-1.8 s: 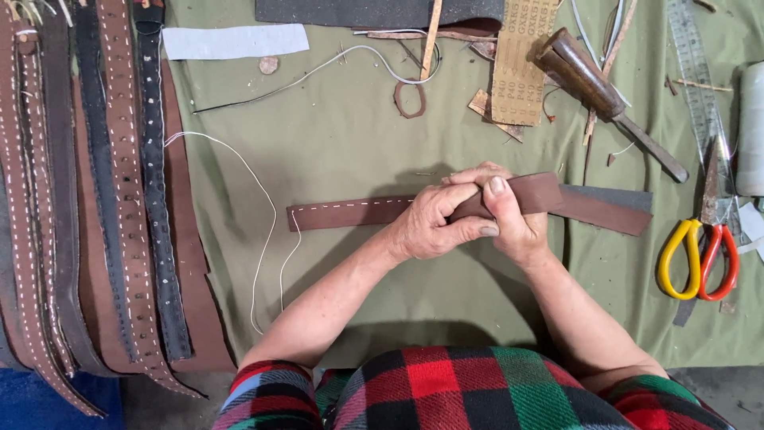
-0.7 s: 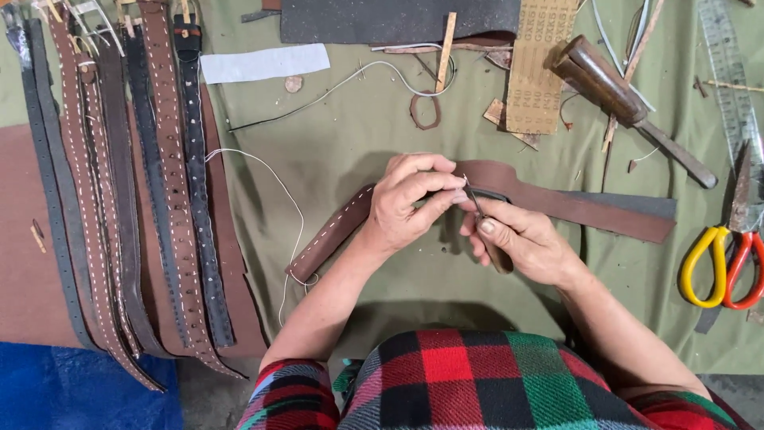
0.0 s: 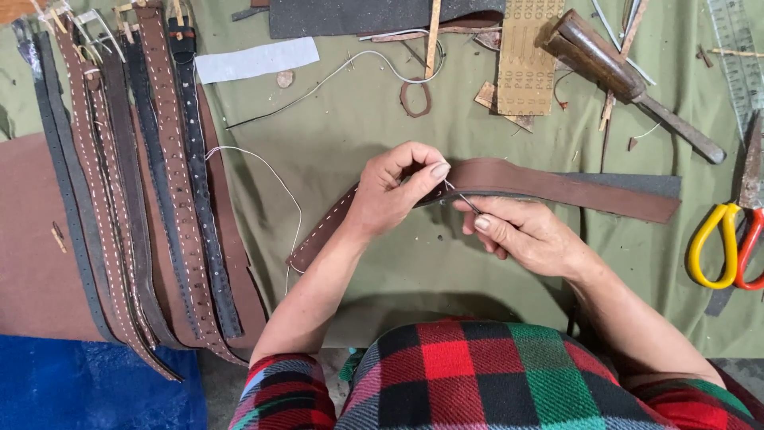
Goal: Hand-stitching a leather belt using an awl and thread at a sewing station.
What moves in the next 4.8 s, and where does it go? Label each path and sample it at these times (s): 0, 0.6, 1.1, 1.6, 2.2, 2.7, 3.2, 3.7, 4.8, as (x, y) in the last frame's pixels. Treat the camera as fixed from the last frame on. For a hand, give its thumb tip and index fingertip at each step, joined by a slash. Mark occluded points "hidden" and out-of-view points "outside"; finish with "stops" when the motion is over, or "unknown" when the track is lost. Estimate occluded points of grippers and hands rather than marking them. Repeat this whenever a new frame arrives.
brown leather strap with black backing and partial white stitching: (460, 176) (467, 173) (465, 171) (457, 190) (467, 168) stops
left hand: (443, 170)/(443, 172) (455, 175)/(452, 175) (445, 170)/(446, 174) (448, 190)/(446, 192) (450, 175)/(450, 170) (448, 175)/(449, 171) (465, 190)/(457, 166) (450, 171)/(449, 169) (448, 169)/(445, 171)
right hand: (481, 222)/(457, 205) (482, 212)/(457, 208) (484, 211)/(457, 206) (479, 231)/(460, 213) (478, 209)/(457, 210) (473, 206)/(454, 217) (477, 205)/(460, 218) (480, 210)/(449, 197) (484, 216)/(459, 205)

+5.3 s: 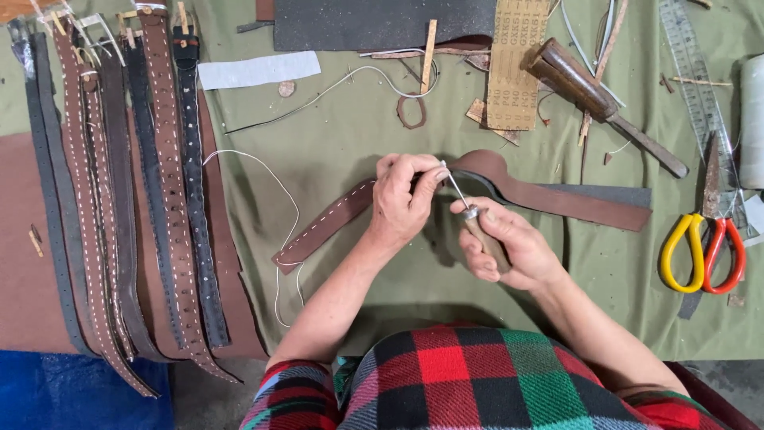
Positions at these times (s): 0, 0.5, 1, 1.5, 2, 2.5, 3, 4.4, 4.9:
brown leather strap with black backing and partial white stitching: (456, 165) (457, 167) (455, 167) (452, 161) (451, 151) (418, 130) (427, 160) (453, 167) (463, 167)
wooden-handled stitching awl: (474, 221) (479, 222) (478, 218) (476, 210) (476, 210) (476, 234) (487, 216) (470, 218) (455, 202)
left hand: (445, 169)/(441, 168) (441, 179)/(447, 175) (431, 182)/(458, 180) (436, 176)/(458, 159) (429, 173)/(452, 157) (404, 156)/(420, 129) (415, 167)/(408, 126) (428, 178)/(450, 177) (445, 184)/(452, 168)
right hand: (484, 215)/(455, 204) (491, 214)/(461, 206) (484, 218)/(462, 208) (470, 224)/(468, 191) (482, 213)/(464, 200) (487, 221)/(463, 218) (486, 232)/(476, 202) (464, 229)/(463, 204) (444, 210)/(448, 192)

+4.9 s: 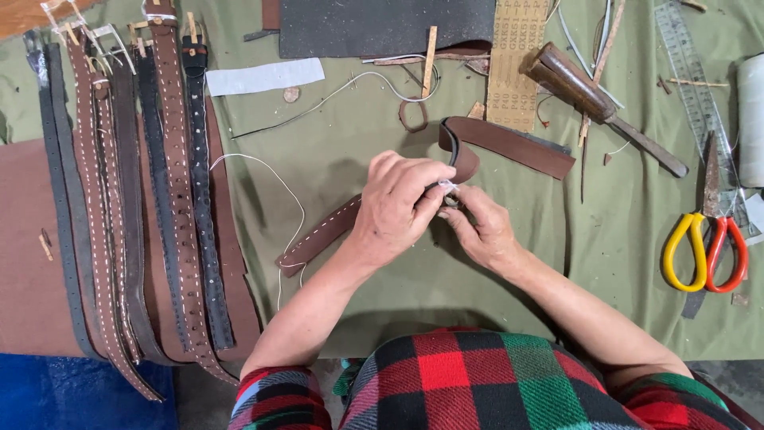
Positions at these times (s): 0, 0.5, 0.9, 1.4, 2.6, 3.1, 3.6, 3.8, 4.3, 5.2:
brown leather strap with black backing and partial white stitching: (460, 167) (492, 190) (498, 187) (490, 204) (490, 208) (477, 218) (476, 222) (472, 220) (471, 207) (469, 198)
left hand: (443, 184)/(449, 169) (469, 216)/(476, 202) (484, 226)/(498, 221) (476, 215)/(482, 218) (484, 222)/(482, 207) (477, 238)/(461, 239) (484, 243)/(476, 239) (483, 240)/(473, 235) (476, 223)/(460, 222) (470, 216)/(464, 213)
right hand: (443, 212)/(447, 194) (499, 185)/(473, 199) (489, 194)/(492, 199) (501, 206)/(499, 188) (495, 220)/(512, 193) (496, 227)/(511, 196) (500, 215)/(510, 186) (499, 209)/(509, 187) (495, 195)/(503, 180) (486, 191)/(488, 180)

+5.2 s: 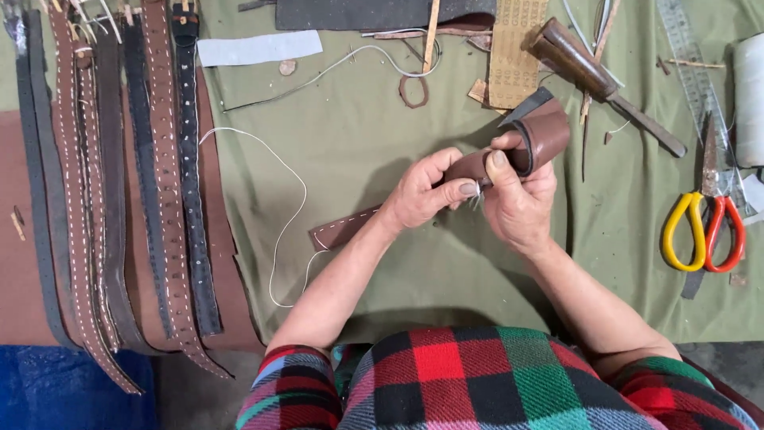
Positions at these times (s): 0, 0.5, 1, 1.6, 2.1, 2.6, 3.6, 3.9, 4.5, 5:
brown leather strap with black backing and partial white stitching: (472, 167) (471, 173) (478, 163) (424, 158) (428, 155) (432, 158) (413, 187) (414, 185) (418, 173) (422, 169)
wooden-handled stitching awl: hidden hidden hidden (460, 192) (462, 178) (458, 183) (456, 209) (453, 210) (460, 200) (454, 193)
left hand: (472, 186)/(465, 185) (476, 194)/(468, 167) (462, 174)/(461, 159) (424, 153)/(418, 143) (426, 155)/(423, 147) (426, 157)/(431, 141) (413, 160)/(416, 159) (409, 156)/(411, 160) (411, 149)/(415, 152) (418, 156)/(418, 153)
right hand: (491, 157)/(492, 146) (499, 159)/(506, 150) (471, 183)/(490, 136) (466, 184)/(444, 179) (465, 181)/(460, 178) (465, 178)/(454, 188) (455, 190)/(449, 213) (454, 192)/(448, 214) (463, 179)/(450, 197) (457, 186)/(448, 195)

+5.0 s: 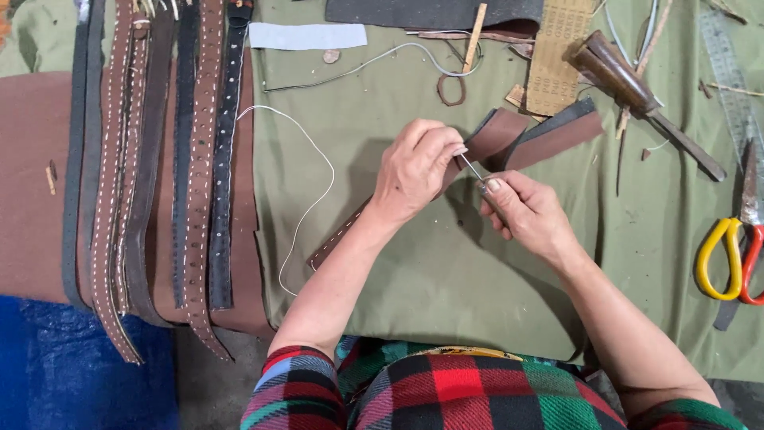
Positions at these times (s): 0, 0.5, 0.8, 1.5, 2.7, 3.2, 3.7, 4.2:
brown leather strap with black backing and partial white stitching: (460, 158) (459, 164) (466, 158) (463, 158) (463, 137) stops
right hand: (492, 181)/(480, 192) (500, 178)/(482, 189) (495, 176)/(479, 188) (481, 190)/(482, 178) (483, 195)/(494, 167) (486, 193)/(487, 179) (497, 181)/(487, 190) (490, 191)/(493, 182)

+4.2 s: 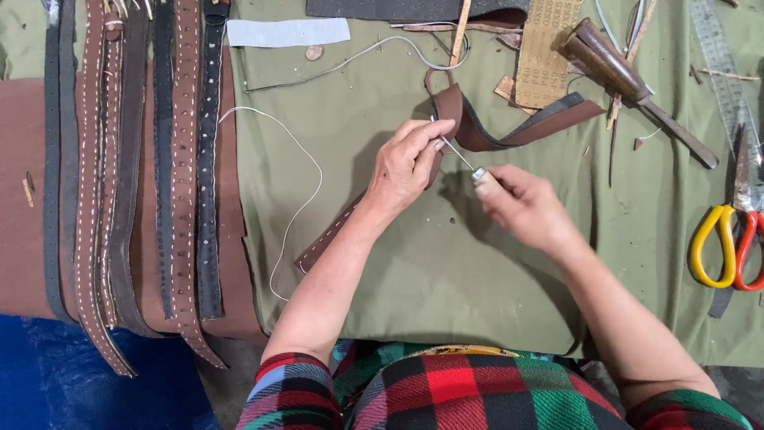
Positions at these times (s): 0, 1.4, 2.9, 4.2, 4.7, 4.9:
brown leather strap with black backing and partial white stitching: (446, 131) (441, 134) (445, 137) (484, 180) (522, 162) (522, 166)
wooden-handled stitching awl: (481, 177) (488, 166) (547, 166) (589, 147) (722, 156) (731, 167)
left hand: (437, 142)/(451, 124) (432, 139)/(445, 117) (438, 146)/(432, 103) (464, 205)/(465, 181) (435, 178)/(433, 189) (435, 184)/(432, 194)
right hand: (481, 187)/(484, 177) (483, 183)/(495, 157) (509, 164)/(524, 151) (560, 148)/(564, 142) (685, 122)/(730, 83) (699, 118)/outside

